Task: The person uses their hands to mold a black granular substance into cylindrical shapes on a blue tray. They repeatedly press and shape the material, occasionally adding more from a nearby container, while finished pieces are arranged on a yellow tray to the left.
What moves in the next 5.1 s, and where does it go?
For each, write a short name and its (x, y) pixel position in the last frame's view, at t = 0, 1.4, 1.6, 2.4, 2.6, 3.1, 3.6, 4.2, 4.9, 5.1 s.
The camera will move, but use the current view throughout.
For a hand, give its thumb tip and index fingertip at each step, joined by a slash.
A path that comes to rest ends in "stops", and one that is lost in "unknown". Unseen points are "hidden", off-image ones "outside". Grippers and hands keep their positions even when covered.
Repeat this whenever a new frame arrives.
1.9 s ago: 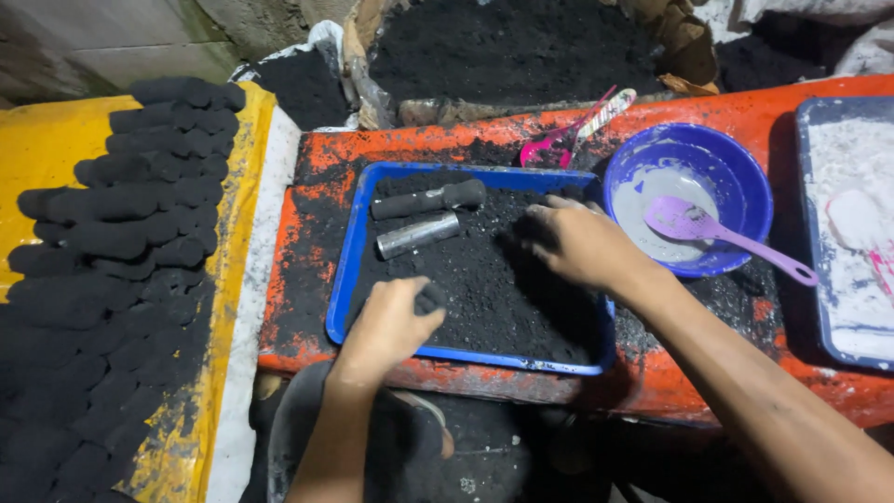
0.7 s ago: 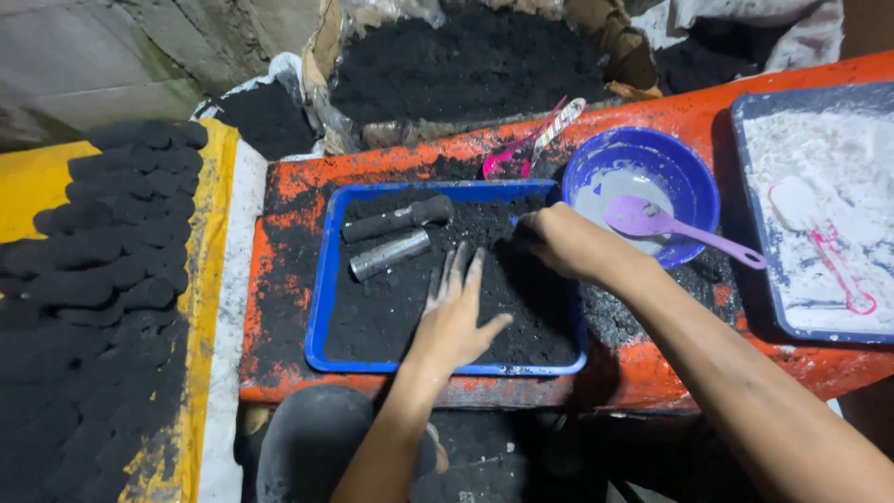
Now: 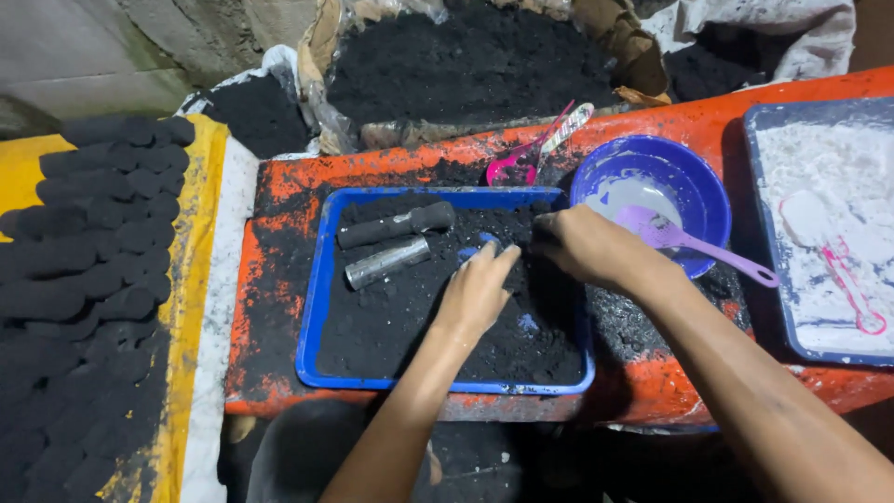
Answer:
black granular mixture: (468, 296) (478, 299) (479, 305) (479, 298) (481, 301) (477, 300) (473, 303) (496, 302) (484, 301) (495, 303)
left hand: (504, 294)/(516, 251) (490, 272)/(478, 260) (495, 276)/(487, 249) (480, 265)/(473, 248) (495, 268)/(483, 265) (537, 312)/(513, 251) (500, 271)/(500, 263) (574, 294)/(567, 230) (515, 265)/(519, 264) (540, 259)/(523, 263)
right hand: (537, 251)/(537, 239) (526, 265)/(535, 259) (539, 268)/(532, 249) (524, 272)/(516, 261) (525, 252)/(525, 254) (521, 256)/(529, 246) (550, 287)/(551, 248) (587, 343)/(581, 303) (638, 299)/(633, 278) (642, 302)/(636, 278)

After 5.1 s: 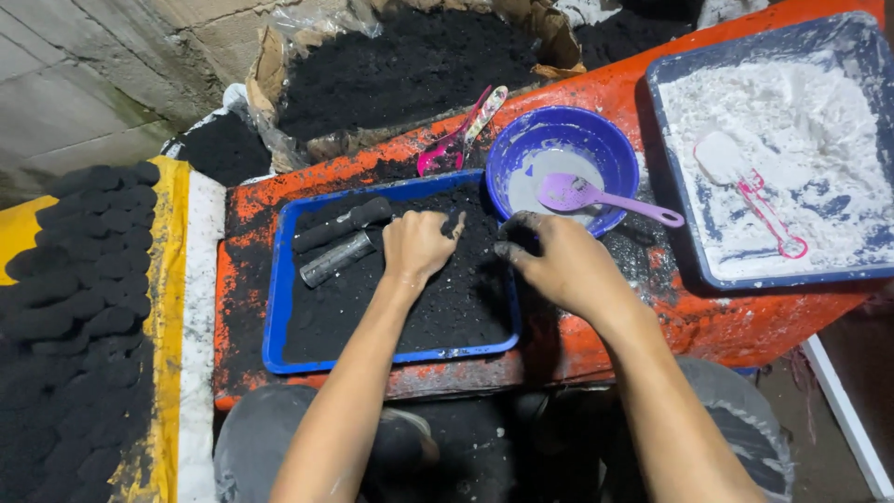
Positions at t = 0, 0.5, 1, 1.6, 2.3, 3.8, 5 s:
black granular mixture: (422, 277) (425, 279) (425, 278) (425, 279) (421, 276) (404, 272) (413, 275)
left hand: (455, 232)/(444, 239) (458, 231)/(449, 235) (441, 239)/(436, 224) (440, 241)/(438, 221) (479, 303)/(445, 214) (435, 252)/(425, 235) (409, 246)/(405, 237)
right hand: (506, 251)/(512, 233) (543, 227)/(542, 211) (546, 224)/(547, 209) (540, 229)/(544, 212) (536, 232)/(535, 212) (442, 253)/(441, 217) (456, 260)/(447, 238)

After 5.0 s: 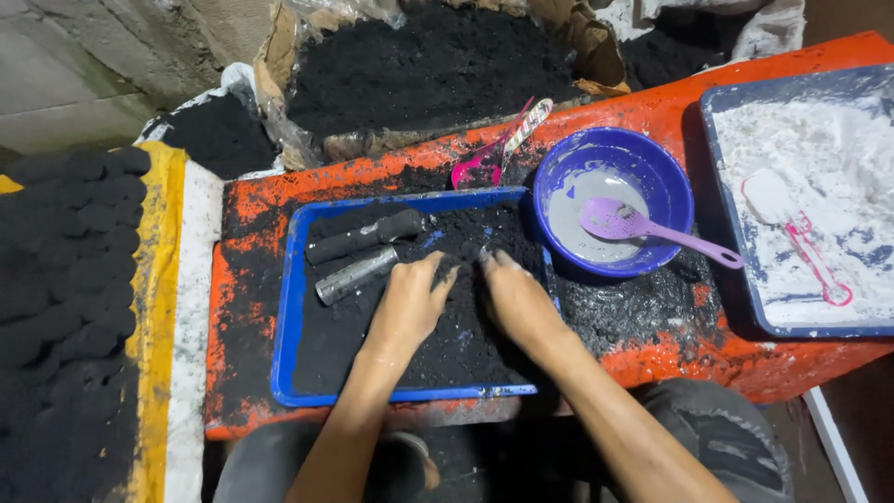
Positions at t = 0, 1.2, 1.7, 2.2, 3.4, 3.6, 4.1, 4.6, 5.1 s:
left hand: (452, 271)/(444, 258) (463, 292)/(453, 262) (458, 307)/(457, 275) (447, 299)/(460, 268) (465, 289)/(466, 267) (448, 302)/(449, 263) (446, 280)/(439, 246) (449, 272)/(435, 273) (446, 297)/(443, 261)
right hand: (492, 285)/(481, 259) (489, 283)/(487, 246) (489, 272)/(499, 286) (495, 275)/(506, 270) (495, 274)/(489, 235) (486, 323)/(472, 250) (489, 314)/(473, 277) (488, 286)/(491, 296) (490, 280)/(496, 274)

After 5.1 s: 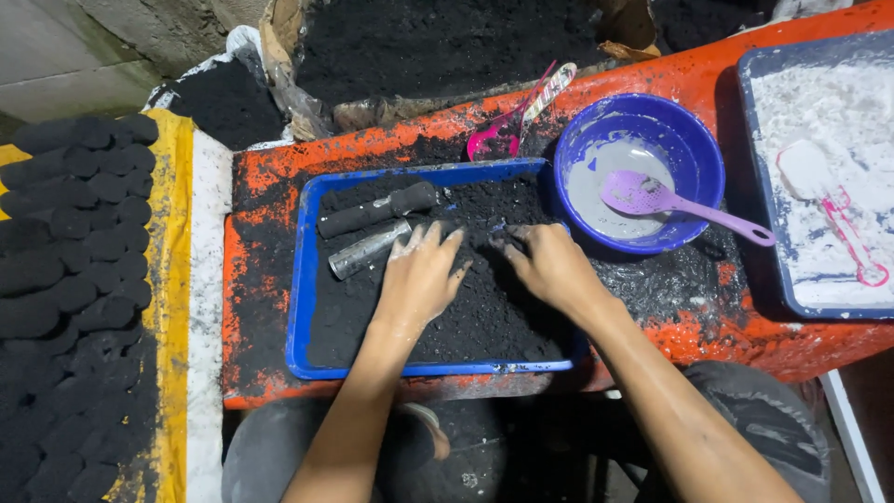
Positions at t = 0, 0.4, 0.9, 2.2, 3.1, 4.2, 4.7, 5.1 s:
black granular mixture: (461, 275) (460, 276) (461, 277) (461, 283) (464, 287) (456, 290) (459, 293) (461, 285)
left hand: (463, 271)/(460, 235) (464, 266)/(461, 236) (470, 261)/(459, 245) (458, 276)/(458, 245) (489, 343)/(472, 288) (439, 341)/(436, 303) (440, 343)/(435, 296) (438, 333)/(441, 289)
right hand: (508, 254)/(514, 248) (493, 268)/(489, 237) (505, 248)/(507, 240) (502, 270)/(500, 258) (502, 255)/(508, 247) (523, 360)/(531, 341) (514, 366)/(504, 341) (517, 349)/(515, 328)

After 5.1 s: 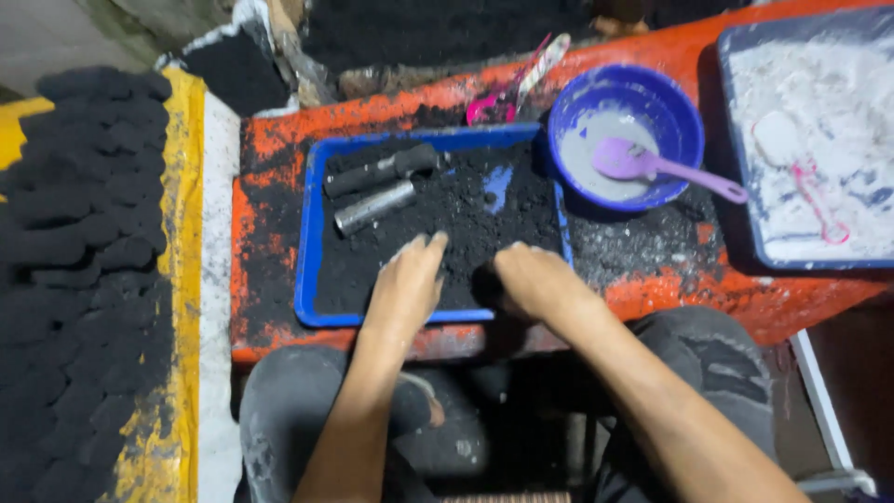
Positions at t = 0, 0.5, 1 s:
left hand: (440, 279)/(443, 238) (451, 261)/(450, 228) (463, 241)/(458, 222)
right hand: (513, 294)/(511, 276) (512, 231)/(507, 212) (522, 236)/(523, 216)

